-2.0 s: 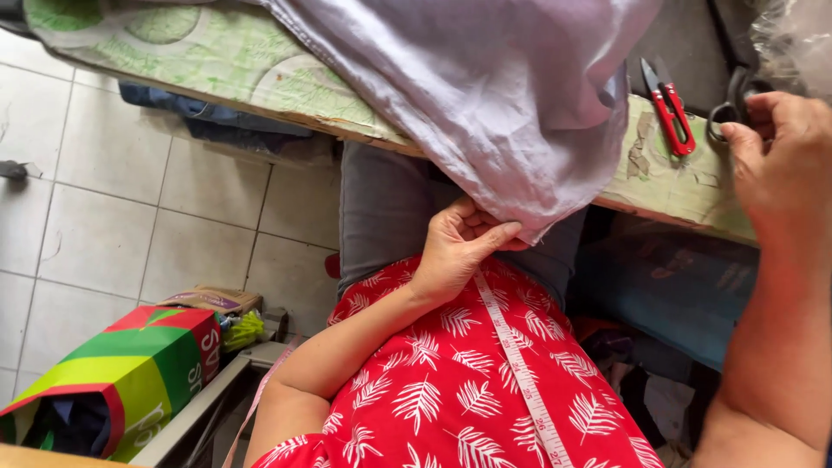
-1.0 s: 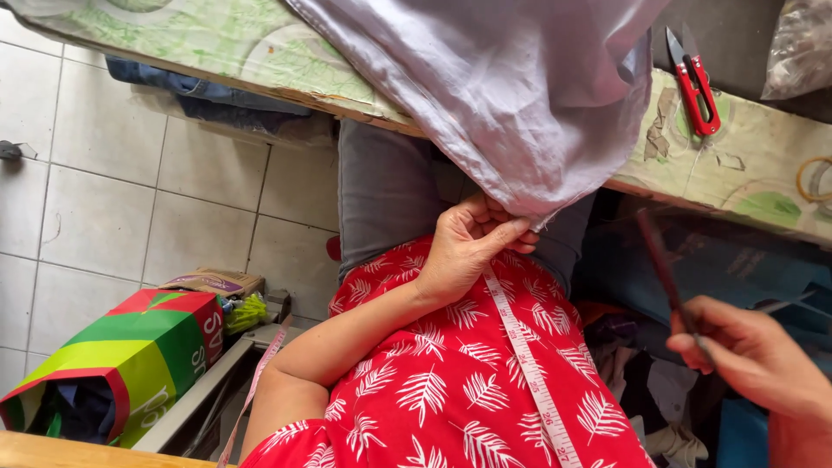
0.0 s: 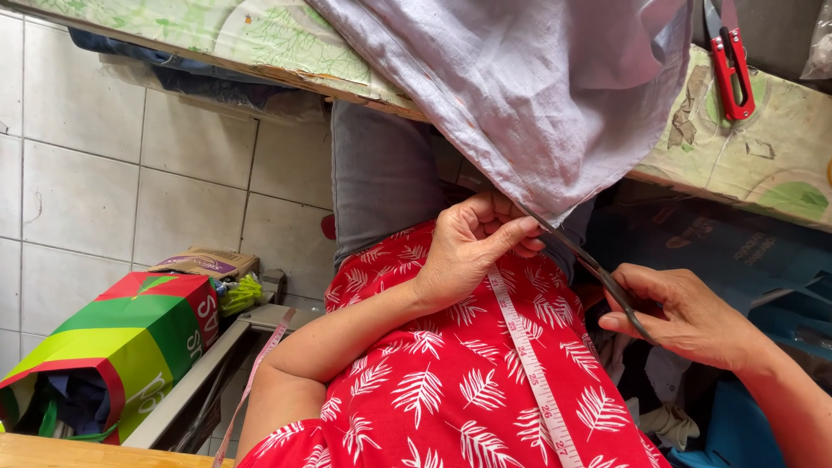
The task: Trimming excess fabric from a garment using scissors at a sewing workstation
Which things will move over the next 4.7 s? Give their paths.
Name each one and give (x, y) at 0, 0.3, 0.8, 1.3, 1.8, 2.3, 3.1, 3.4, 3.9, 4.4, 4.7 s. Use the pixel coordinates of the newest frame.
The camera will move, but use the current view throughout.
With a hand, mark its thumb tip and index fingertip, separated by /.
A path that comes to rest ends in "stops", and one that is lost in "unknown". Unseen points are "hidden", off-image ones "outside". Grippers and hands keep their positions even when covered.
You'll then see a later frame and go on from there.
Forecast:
large black scissors: (595, 269) (593, 268) (591, 267) (575, 266) (570, 263) (559, 261) (545, 248) (540, 248) (529, 239) stops
pale lavender garment: (533, 85) (529, 82) (530, 82) (533, 78) (530, 64) (529, 62) (529, 50) (528, 47) (521, 40) stops
left hand: (529, 224)/(528, 222) (528, 228)/(528, 225) (529, 229)/(529, 229) (530, 236)/(530, 233) (485, 177)/(483, 163) (482, 180)/(484, 157) (487, 185)/(460, 110) (481, 192)/(448, 104) (448, 151)/(444, 103) (457, 157)/(433, 88) (454, 161)/(428, 84)
right hand: (599, 319)/(628, 321) (598, 319)/(632, 321) (598, 321)/(626, 325) (580, 316)/(602, 322) (577, 313)/(595, 319) (572, 316)/(591, 322) (554, 304)/(580, 311) (544, 305)/(566, 311) (536, 297)/(561, 308) (530, 291)/(558, 297) (528, 295)/(561, 299)

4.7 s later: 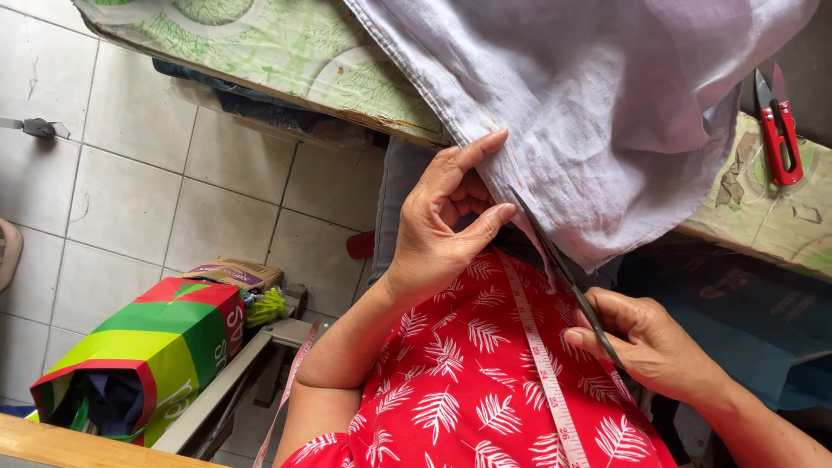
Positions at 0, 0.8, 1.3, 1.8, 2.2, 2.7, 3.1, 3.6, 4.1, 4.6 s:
large black scissors: (567, 276) (572, 289) (573, 295) (560, 288) (550, 276) (544, 268) (540, 268) (560, 257) (542, 261) (527, 256)
pale lavender garment: (591, 104) (577, 101) (586, 122) (575, 120) (567, 115) (554, 107) (539, 96) (537, 94) (521, 105) (497, 112)
left hand: (515, 207)/(499, 138) (525, 257)/(507, 178) (508, 232)/(506, 188) (501, 238)/(489, 174) (499, 224)/(484, 165) (480, 211)/(470, 162) (489, 234)/(452, 151) (413, 121)/(369, 63) (405, 173)/(378, 132) (421, 193)/(399, 148)
right hand: (568, 336)/(600, 342) (579, 351)/(605, 355) (581, 349)/(620, 355) (565, 342)/(584, 346) (556, 330)/(568, 337) (550, 325)/(559, 330) (544, 328)/(574, 334) (571, 315)/(577, 301) (553, 313)/(573, 319) (539, 314)/(564, 317)

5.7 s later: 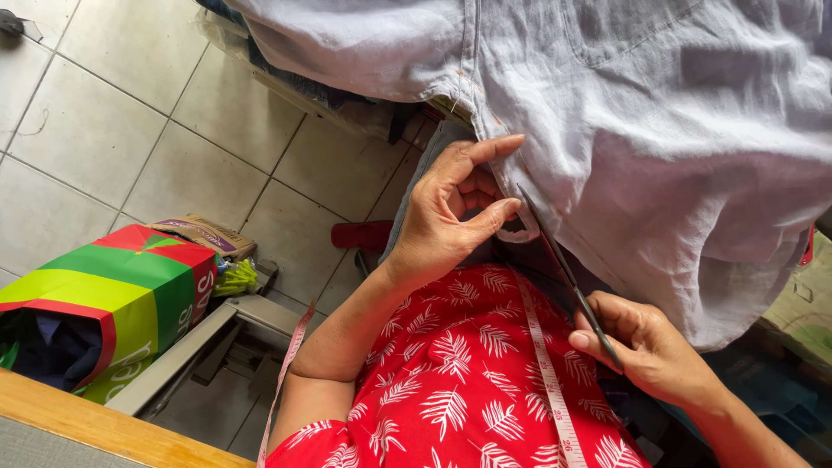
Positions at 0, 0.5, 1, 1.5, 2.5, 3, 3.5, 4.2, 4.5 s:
large black scissors: (571, 279) (569, 276) (561, 260) (555, 253) (556, 245) (558, 238) (558, 231) (564, 222) (557, 208)
pale lavender garment: (618, 127) (619, 124) (619, 121) (616, 120) (612, 114) (613, 115) (614, 111) (607, 106) (609, 107)
left hand: (522, 206)/(517, 140) (524, 219)/(515, 135) (528, 225)/(514, 131) (505, 196)/(496, 130) (492, 165)/(473, 89) (484, 140)/(477, 108) (485, 146)/(470, 100) (485, 150)/(448, 80) (486, 154)/(450, 84)
right hand: (572, 334)/(598, 344) (568, 330)/(601, 340) (563, 317)/(598, 329) (552, 307)/(576, 320) (554, 304)/(584, 314) (563, 294)/(586, 307) (564, 287)/(595, 295) (583, 273)/(609, 284) (573, 260)/(600, 270)

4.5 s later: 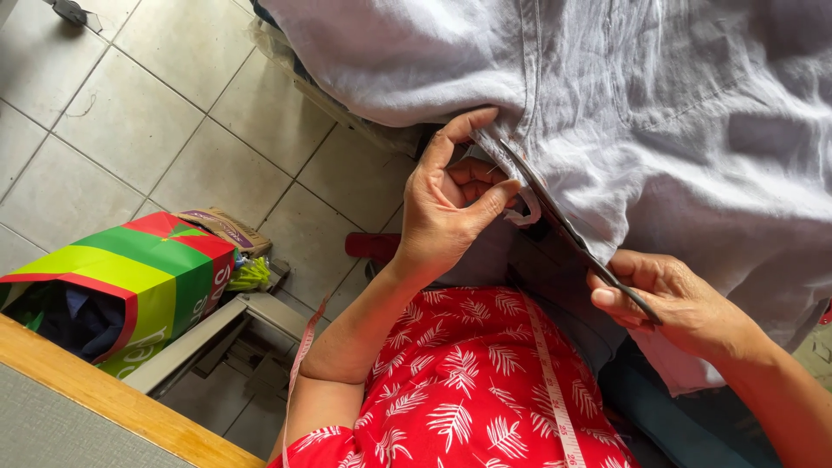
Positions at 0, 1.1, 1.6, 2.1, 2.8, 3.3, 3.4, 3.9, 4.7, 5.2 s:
large black scissors: (580, 243) outside outside (651, 341) (637, 337) (648, 336) (650, 336) (648, 335) (648, 334) (647, 328)
pale lavender garment: (643, 156) hidden hidden (732, 112) (719, 187) (717, 208) (715, 209) (706, 207) (720, 210) (717, 208)
right hand: (592, 295)/(618, 308) outside outside (642, 383)/(683, 400) (635, 389)/(676, 405) (654, 396)/(679, 402) (653, 393)/(681, 403) (646, 392)/(692, 402) (646, 394)/(702, 404) (651, 392)/(718, 400)

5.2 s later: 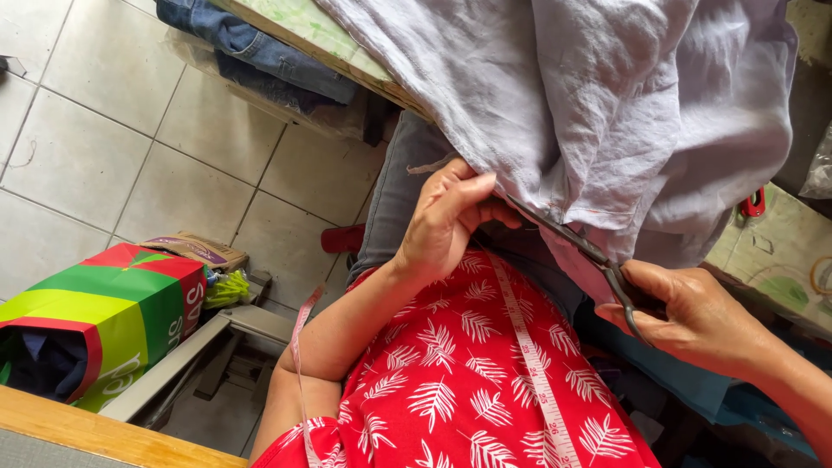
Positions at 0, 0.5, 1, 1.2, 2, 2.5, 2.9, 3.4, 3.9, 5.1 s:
large black scissors: (590, 251) (586, 245) (588, 249) (587, 253) (583, 250) (562, 248) (553, 246) (539, 243) (540, 250) (512, 231)
pale lavender garment: (611, 107) (610, 106) (603, 106) (604, 105) (596, 97) (595, 90) (586, 87) (581, 84) (574, 83) (535, 74)
left hand: (498, 181)/(496, 181) (500, 172)/(496, 163) (509, 191)/(487, 141) (502, 190)/(447, 134) (516, 200)/(509, 135) (513, 217)/(498, 135) (500, 199)/(486, 138) (492, 199)/(461, 116) (466, 189)/(462, 137) (442, 184)/(415, 115)
right hand: (604, 311)/(664, 304) (597, 308)/(658, 299) (600, 314)/(654, 309) (598, 314)/(652, 311) (586, 310)/(632, 313) (566, 311)/(597, 318) (556, 308)/(587, 314) (539, 296)/(573, 305) (541, 303)/(572, 313) (517, 284)/(540, 293)

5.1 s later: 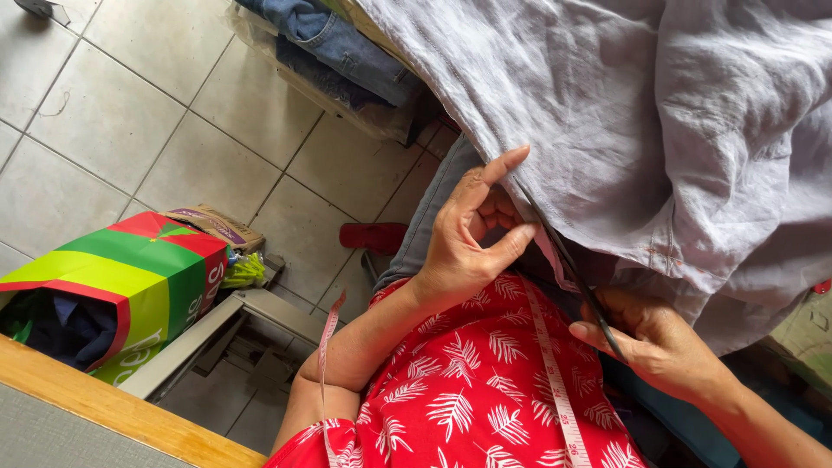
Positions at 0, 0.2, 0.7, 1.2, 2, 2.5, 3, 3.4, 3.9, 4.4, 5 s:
large black scissors: (576, 273) (575, 269) (569, 261) (558, 245) (547, 224) (529, 211) (514, 190) (511, 186) (491, 168) (477, 153) (481, 150)
pale lavender garment: (663, 137) (662, 135) (657, 128) (644, 107) (632, 99) (626, 95) (622, 91) (620, 90) (616, 85) stops
left hand: (533, 224)/(521, 153) (521, 203)/(517, 149) (511, 198)/(499, 132) (502, 195)/(472, 109) (467, 165)/(446, 97) (460, 161)/(422, 78) (447, 142)/(391, 50) (423, 120)/(399, 51) (417, 112)/(372, 30) (403, 93)/(371, 33) (403, 100)/(348, 13)
right hand: (575, 327)/(597, 339) (576, 321)/(596, 333) (568, 315)/(592, 323) (558, 297)/(583, 302) (548, 284)/(576, 286) (531, 269)/(566, 269) (514, 239)/(528, 249) (515, 238)/(537, 245) (495, 226)/(518, 228) (488, 201)/(529, 220) (501, 199)/(534, 216)

